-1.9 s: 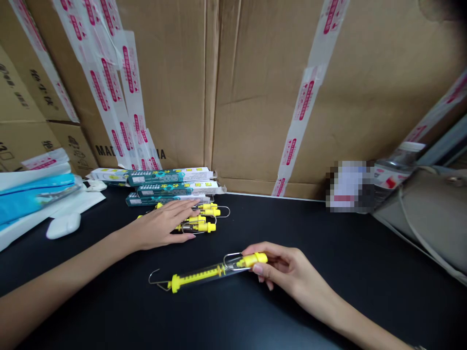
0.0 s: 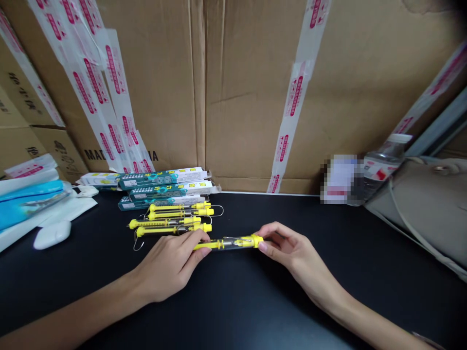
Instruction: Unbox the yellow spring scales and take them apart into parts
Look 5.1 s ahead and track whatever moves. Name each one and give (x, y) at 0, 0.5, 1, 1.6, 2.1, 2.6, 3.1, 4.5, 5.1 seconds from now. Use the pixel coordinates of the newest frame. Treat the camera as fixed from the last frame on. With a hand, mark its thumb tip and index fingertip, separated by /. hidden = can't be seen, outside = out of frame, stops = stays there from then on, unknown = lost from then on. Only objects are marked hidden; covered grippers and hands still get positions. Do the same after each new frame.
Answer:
yellow spring scale with clear tube: (217, 244) (215, 241) (216, 243) (216, 246) (216, 253) (214, 256) (213, 247) stops
small yellow adjustment knob: (260, 241) (260, 234) (260, 240) (261, 244) (265, 257) (261, 253) (255, 241) (259, 248) (258, 246)
U-shaped metal wire handle: (235, 241) (232, 235) (234, 240) (233, 241) (232, 247) (233, 249) (232, 233) (246, 237) (247, 234)
yellow flanged end cap: (251, 242) (250, 236) (251, 241) (250, 245) (252, 257) (249, 254) (245, 242) (248, 250) (246, 247)
left hand: (206, 246)/(210, 247) (208, 246)/(211, 241) (210, 248)/(213, 241) (209, 248)/(211, 247) (215, 261)/(207, 254) (214, 261)/(198, 269) (213, 253)/(198, 259) (215, 259)/(197, 263) (214, 258)/(197, 261)
right hand: (257, 243)/(258, 240) (260, 227)/(256, 252) (257, 236)/(259, 252) (256, 245)/(264, 249) (257, 245)/(266, 258) (259, 249)/(256, 252) (254, 241)/(253, 254) (256, 240)/(256, 251) (254, 245)/(257, 243)

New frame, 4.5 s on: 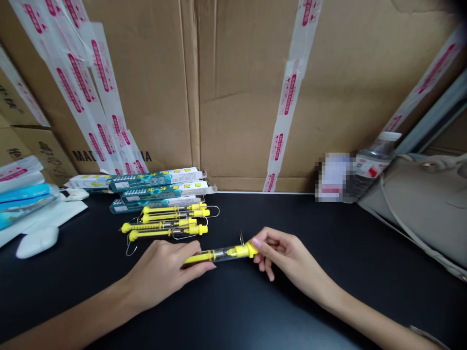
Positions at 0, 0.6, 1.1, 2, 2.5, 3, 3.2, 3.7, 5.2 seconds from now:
small yellow adjustment knob: (255, 249) (254, 247) (254, 243) (254, 244) (256, 244) (266, 237) (261, 236) (259, 230) (255, 229)
U-shaped metal wire handle: (242, 238) (243, 235) (241, 234) (244, 234) (244, 235) (244, 236) (245, 236) (245, 236) (256, 252)
left hand: (210, 262)/(192, 266) (210, 261)/(193, 264) (209, 257)/(193, 262) (208, 258)/(194, 264) (208, 258)/(194, 264) (208, 257)/(193, 265) (208, 258)/(193, 264) (208, 259)/(193, 266) (208, 260)/(204, 261)
right hand: (251, 240)/(252, 252) (250, 246)/(253, 244) (252, 245)/(252, 237) (251, 245)/(246, 234) (251, 247)/(245, 232) (256, 235)/(259, 223) (253, 236)/(255, 225) (256, 230)/(258, 221) (249, 262)/(244, 238)

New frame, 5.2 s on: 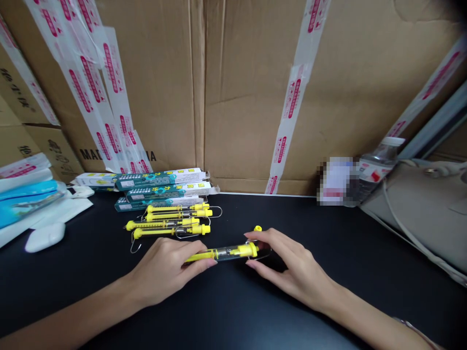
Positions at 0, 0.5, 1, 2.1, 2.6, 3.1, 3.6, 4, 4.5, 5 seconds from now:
yellow spring scale with clear tube: (213, 254) (212, 250) (211, 258) (212, 252) (211, 252) (215, 255) (220, 260) (222, 260) (222, 261) (217, 256)
U-shaped metal wire handle: (259, 253) (256, 250) (255, 260) (259, 244) (253, 241) (251, 243) (254, 248) stops
left hand: (211, 259)/(207, 260) (209, 254)/(201, 262) (216, 267)/(208, 257) (208, 252)/(200, 265) (212, 255)/(212, 247) (217, 264)/(213, 247) (221, 269)/(218, 250) (222, 270)/(219, 250) (223, 269)/(220, 250) (220, 262)/(215, 249)
right hand: (251, 262)/(247, 239) (256, 256)/(252, 257) (246, 263)/(254, 267) (261, 250)/(256, 249) (259, 256)/(250, 259) (245, 264)/(255, 273) (247, 263)/(255, 278) (248, 263)/(248, 274) (250, 263)/(246, 272) (251, 258)/(264, 277)

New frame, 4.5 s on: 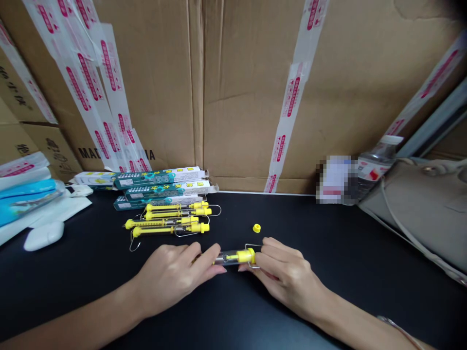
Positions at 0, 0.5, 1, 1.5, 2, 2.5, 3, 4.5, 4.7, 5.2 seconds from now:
yellow spring scale with clear tube: (221, 259) (215, 254) (215, 256) (215, 255) (215, 256) (215, 257) (215, 251) (212, 251) stops
U-shaped metal wire handle: (255, 249) (254, 246) (255, 250) (256, 251) (256, 252) (255, 250) (251, 240) (263, 224) (269, 219) (268, 227)
yellow flanged end cap: (247, 256) (244, 250) (246, 254) (246, 254) (246, 255) (245, 256) (243, 246) stops
left hand: (221, 267)/(218, 248) (218, 260)/(214, 247) (219, 262)/(218, 251) (220, 256)/(221, 256) (220, 258)/(222, 258) (219, 262)/(218, 254) (218, 259)/(214, 246) (216, 254)/(214, 246) stops
right hand: (249, 261)/(244, 270) (249, 256)/(262, 274) (251, 257)/(266, 282) (251, 259)/(266, 282) (250, 260)/(268, 286) (248, 261)/(263, 283) (246, 257)/(254, 269) (275, 226)/(268, 239) (276, 217)/(272, 227) (273, 229)/(267, 221)

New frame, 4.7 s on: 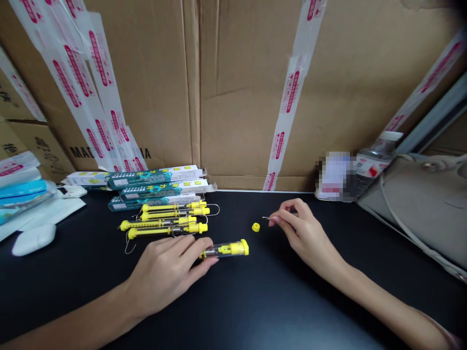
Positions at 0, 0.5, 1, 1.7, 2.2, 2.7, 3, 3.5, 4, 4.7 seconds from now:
U-shaped metal wire handle: (269, 218) (267, 226) (267, 237) (277, 242) stops
yellow flanged end cap: (241, 248) (240, 250) (237, 246) (242, 249) (252, 238) (258, 230) (257, 231) (243, 224) (237, 223) (237, 223)
left hand: (213, 255)/(211, 247) (212, 257)/(210, 250) (211, 252)/(210, 247) (213, 260)/(210, 249) (209, 251)/(208, 249) (208, 247)/(207, 244) (206, 248)/(206, 245) (206, 249)/(206, 247) (207, 250)/(207, 248) (209, 255)/(209, 253)
right hand: (275, 216)/(271, 226) (273, 228)/(266, 220) (269, 246)/(259, 224) (241, 253)/(235, 245) (252, 244)/(250, 233) (262, 232)/(253, 224) (257, 238)/(253, 227) (247, 228)/(241, 219) (240, 247)/(235, 239) (245, 245)/(243, 246)

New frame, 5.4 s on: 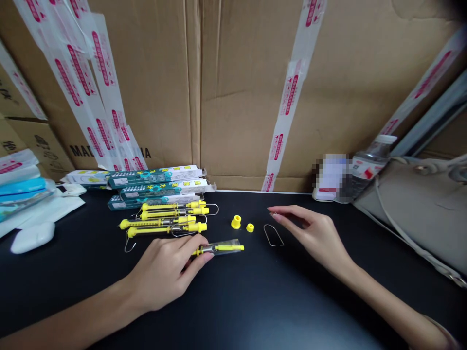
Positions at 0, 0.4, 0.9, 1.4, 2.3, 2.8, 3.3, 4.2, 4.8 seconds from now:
yellow spring scale with clear tube: (206, 249) (205, 249) (206, 250) (207, 251) (205, 245) (205, 245) (204, 250) (212, 240) (216, 239)
yellow flanged end cap: (236, 222) (236, 222) (236, 222) (236, 222) (224, 211) stops
tiny metal fastener: (271, 214) (265, 223) (260, 230) (263, 230) (263, 230) (263, 230) (263, 230) hidden hidden
left hand: (207, 252)/(208, 250) (208, 252)/(208, 251) (208, 253)/(207, 252) (209, 253)/(207, 253) (208, 248)/(207, 245) (207, 249)/(208, 247) (211, 254)/(209, 247) (205, 250)/(204, 240) (210, 255)/(205, 240)
right hand: (273, 216)/(268, 212) (268, 223)/(263, 222) (266, 232)/(260, 230) (254, 230)/(248, 215) (246, 232)/(224, 210) (250, 233)/(224, 219) (228, 253)/(225, 249) (256, 230)/(251, 220) (255, 229)/(255, 222)

